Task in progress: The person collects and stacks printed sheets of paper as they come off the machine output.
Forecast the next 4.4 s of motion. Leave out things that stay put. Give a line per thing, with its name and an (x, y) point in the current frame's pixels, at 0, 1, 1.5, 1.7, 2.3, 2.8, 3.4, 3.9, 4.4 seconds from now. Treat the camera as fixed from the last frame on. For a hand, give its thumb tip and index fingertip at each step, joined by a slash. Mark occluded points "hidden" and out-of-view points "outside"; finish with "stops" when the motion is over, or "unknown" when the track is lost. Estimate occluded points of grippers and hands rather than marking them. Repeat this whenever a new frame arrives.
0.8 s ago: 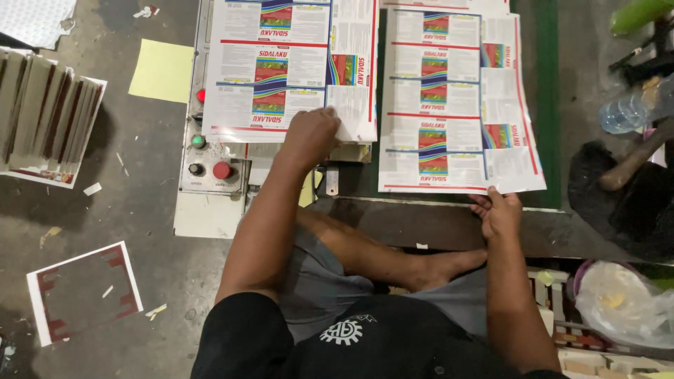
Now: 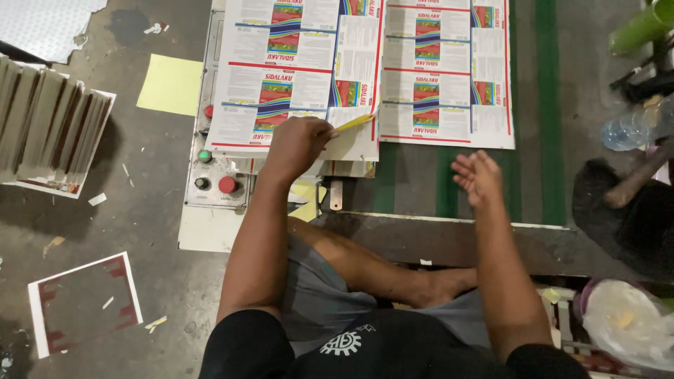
printed SIDALAKU label sheet: (298, 63) (413, 83) (451, 101) (447, 95) (456, 14) (456, 14) hidden hidden hidden
printed SIDALAKU label sheet: hidden (293, 56) (298, 64) (299, 66) (306, 56) (347, 75) (465, 107) (449, 80) (452, 80)
printed SIDALAKU label sheet: hidden hidden hidden hidden hidden (239, 67) (239, 67) (302, 62) (322, 81)
left hand: (335, 134)/(330, 136) (357, 144)/(352, 124) (337, 137)/(335, 138) (341, 127)/(337, 131) (357, 130)/(354, 130) (396, 167)/(390, 161) (350, 157)/(349, 123) (358, 144)/(345, 144) (385, 129)/(383, 125)
right hand: (475, 155)/(475, 147) (470, 166)/(469, 158) (497, 187)/(494, 182) (491, 175)/(488, 170) (452, 155)/(453, 147) (426, 157)/(421, 157) (515, 202)/(515, 199) (494, 164)/(492, 159) (451, 161)/(447, 152)

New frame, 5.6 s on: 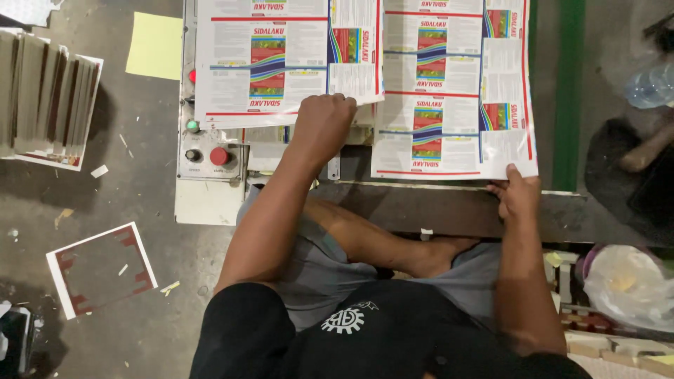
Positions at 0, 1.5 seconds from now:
printed SIDALAKU label sheet: (290, 29) (469, 77)
left hand: (343, 115)/(344, 116) (374, 134)/(363, 88)

